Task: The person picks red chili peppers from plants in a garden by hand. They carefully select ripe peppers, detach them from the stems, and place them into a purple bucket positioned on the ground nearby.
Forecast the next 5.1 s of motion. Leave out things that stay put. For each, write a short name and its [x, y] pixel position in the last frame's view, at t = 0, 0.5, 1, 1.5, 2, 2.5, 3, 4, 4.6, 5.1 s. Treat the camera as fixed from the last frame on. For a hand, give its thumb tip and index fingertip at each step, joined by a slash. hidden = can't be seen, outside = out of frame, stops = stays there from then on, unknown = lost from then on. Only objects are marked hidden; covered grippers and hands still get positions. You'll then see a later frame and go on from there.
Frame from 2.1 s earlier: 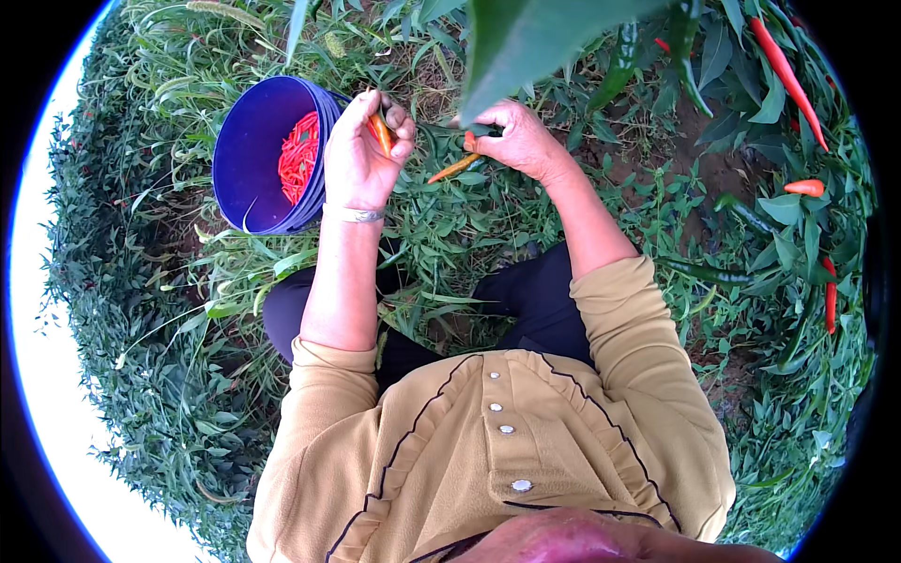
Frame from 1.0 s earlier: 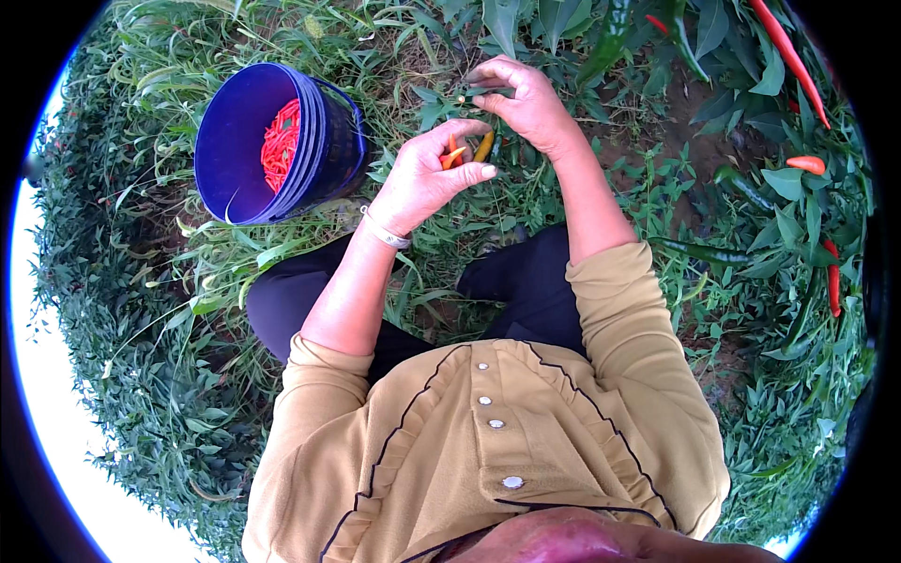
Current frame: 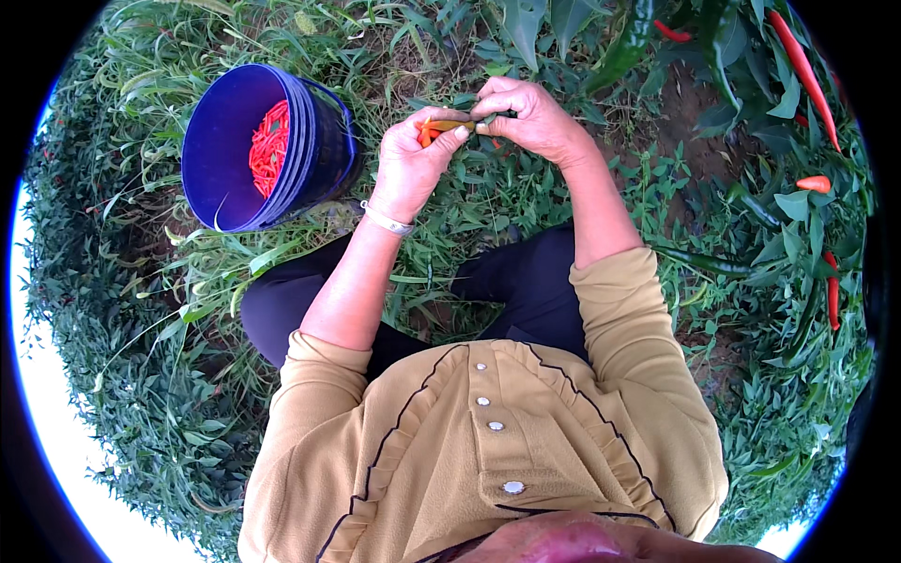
small bunch of orange chili peppers: [434, 132] [476, 153] [476, 151] [416, 125] hidden hidden hidden hidden hidden hidden
leafy chili sprig: [490, 118] [469, 111] [460, 111] [456, 125] [473, 104] hidden hidden hidden hidden hidden
handful of red and orange chili peppers: hidden hidden hidden hidden hidden hidden hidden [628, 53] [715, 88] [701, 165]
left hand: [467, 134]/[470, 117] [470, 156]/[478, 139] [457, 153]/[460, 142] [422, 104]/[422, 113] [436, 108]/[438, 97] [294, 47]/[281, 32] [669, 36]/[666, 20] [644, 51]/[653, 56] [746, 144]/[756, 94] [733, 187]/[733, 187]
right hand: [483, 131]/[472, 119] [480, 119]/[472, 112] [481, 120]/[465, 112] [459, 131]/[448, 111] [457, 118]/[460, 97] [635, 96]/[632, 83] [696, 65]/[705, 56] [718, 146]/[726, 134] [830, 242]/[818, 178] [731, 224]/[751, 195]

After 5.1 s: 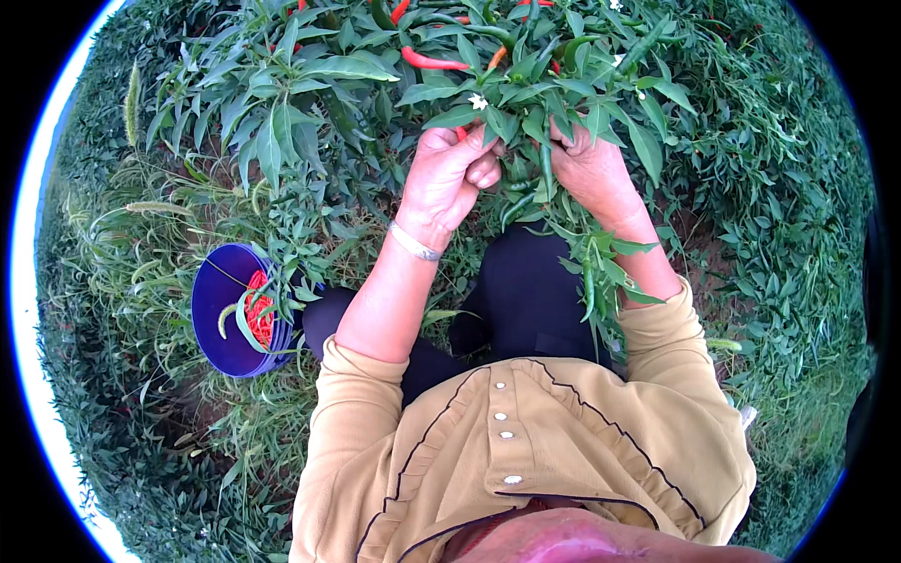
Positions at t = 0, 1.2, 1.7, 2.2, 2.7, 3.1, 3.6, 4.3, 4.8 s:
handful of red and orange chili peppers: [460, 135] [519, 188] [493, 176] [446, 166] [512, 137] [506, 170] [495, 178] [502, 211] [439, 173]
left hand: [486, 126]/[492, 125] [536, 193]/[532, 171] [518, 177]/[509, 169] [441, 150]/[450, 155] [539, 153]/[532, 132] [504, 187]/[507, 169] [494, 192]/[501, 170] [498, 214]/[514, 187] [437, 160]/[449, 148]
right hand: [541, 143]/[529, 116] [544, 173]/[526, 137] [540, 178]/[535, 152] [555, 194]/[545, 172] [547, 221]/[540, 207] [622, 143]/[611, 140] [522, 175]/[512, 154] [521, 179]/[515, 168] [512, 149]/[513, 147]

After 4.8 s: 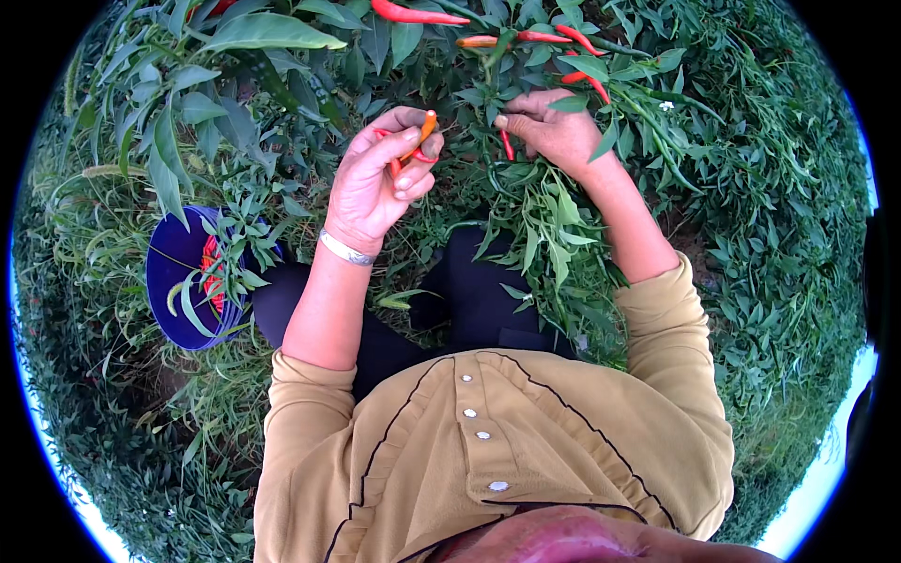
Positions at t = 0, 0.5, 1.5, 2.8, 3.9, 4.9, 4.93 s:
handful of red and orange chili peppers: [408, 145] [452, 153] [384, 122] [482, 174] [486, 156] hidden hidden
left hand: [407, 130]/[424, 116] [481, 157]/[488, 143] [371, 101]/[391, 94] [508, 166]/[510, 156] [507, 147]/[499, 142] [178, 286]/[166, 283] [181, 276]/[169, 270]
right hand: [500, 122]/[501, 120] [493, 113]/[495, 111] [499, 110]/[487, 113] [538, 168]/[514, 130] [526, 149]/[514, 130] [534, 109]/[522, 119] [527, 109]/[519, 113]

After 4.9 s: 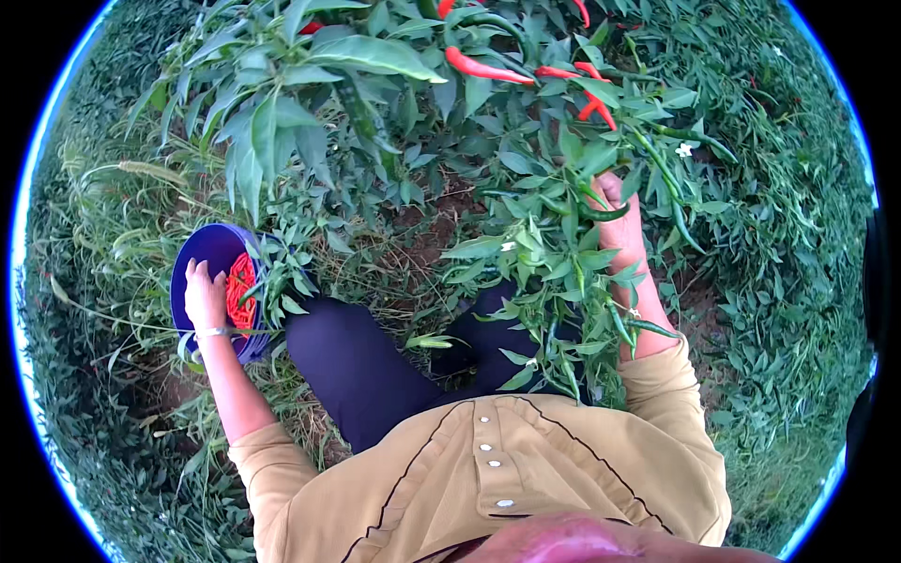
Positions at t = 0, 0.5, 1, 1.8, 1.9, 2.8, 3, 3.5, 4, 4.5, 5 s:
handful of red chili peppers: hidden hidden [578, 114] hidden hidden [542, 130] [554, 143] [539, 146] [505, 134] [544, 151] [551, 176]
left hand: [216, 269]/[205, 259] [615, 132]/[620, 111] [593, 111]/[588, 123] [604, 139]/[626, 119] [602, 136]/[620, 116] [563, 124]/[555, 123] [576, 147]/[562, 137] [578, 148]/[563, 125] [511, 114]/[528, 115] [564, 159]/[568, 145] [561, 169]/[552, 168]
right hand: [586, 188]/[578, 189] [614, 165]/[614, 137] [584, 148]/[584, 128] [567, 174]/[574, 159] [570, 185]/[575, 169] [585, 141]/[578, 131] [580, 153]/[575, 148] [563, 150]/[567, 138] [572, 150]/[572, 131] [566, 162]/[560, 139] [559, 157]/[555, 137]

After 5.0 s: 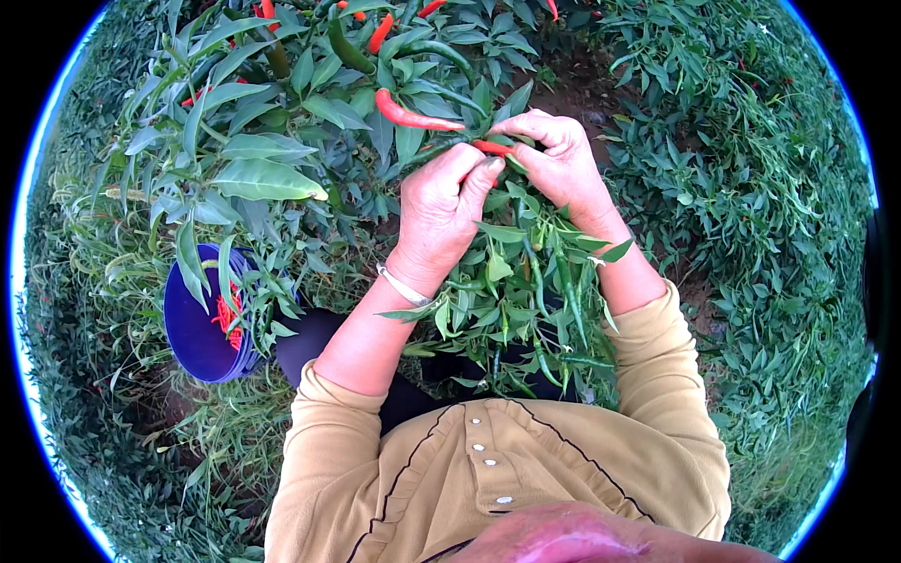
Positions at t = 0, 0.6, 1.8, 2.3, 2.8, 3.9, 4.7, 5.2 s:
handful of red chili peppers: [491, 175] [489, 169] [491, 149] [495, 151] [482, 139] [321, 123] [269, 128] [253, 128]
left hand: [500, 166]/[492, 166] [477, 170]/[480, 140] [508, 147]/[505, 135] [507, 132]/[502, 120] [501, 119]/[501, 110] [342, 124]/[332, 102] [295, 112]/[285, 130] [278, 120]/[267, 110]
right hand: [502, 152]/[496, 131] [495, 153]/[484, 129] [512, 141]/[513, 125] [531, 139]/[532, 117] [525, 145]/[524, 125] [352, 105]/[341, 88] [332, 134]/[330, 122] [327, 121]/[324, 95]

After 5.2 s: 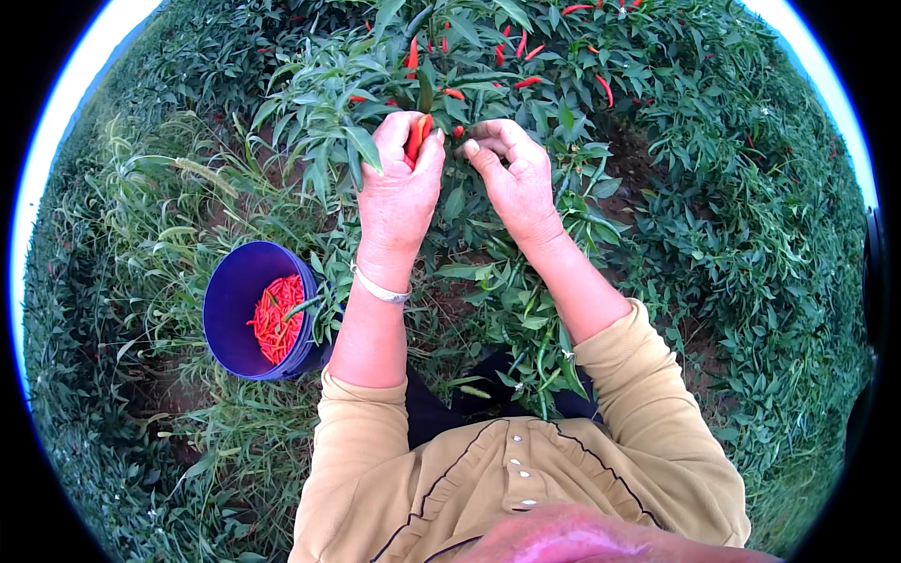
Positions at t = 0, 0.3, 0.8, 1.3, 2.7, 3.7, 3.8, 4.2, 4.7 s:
handful of red chili peppers: [420, 137] [447, 152] [466, 162] [476, 155] [432, 137] [423, 148] [429, 147] [378, 169] [338, 184]
left hand: [443, 138]/[435, 127] [459, 158]/[454, 136] [477, 165]/[477, 152] [488, 148]/[488, 140] [453, 129]/[437, 143] [435, 152]/[431, 148] [438, 153]/[431, 149] [385, 139]/[386, 136] [364, 194]/[360, 183]
right hand: [468, 152]/[469, 132] [467, 160]/[456, 139] [476, 161]/[475, 150] [468, 189]/[469, 171] [466, 142]/[457, 128] [459, 155]/[454, 150] [462, 152]/[457, 148] [425, 92]/[425, 88] [421, 187]/[415, 168]

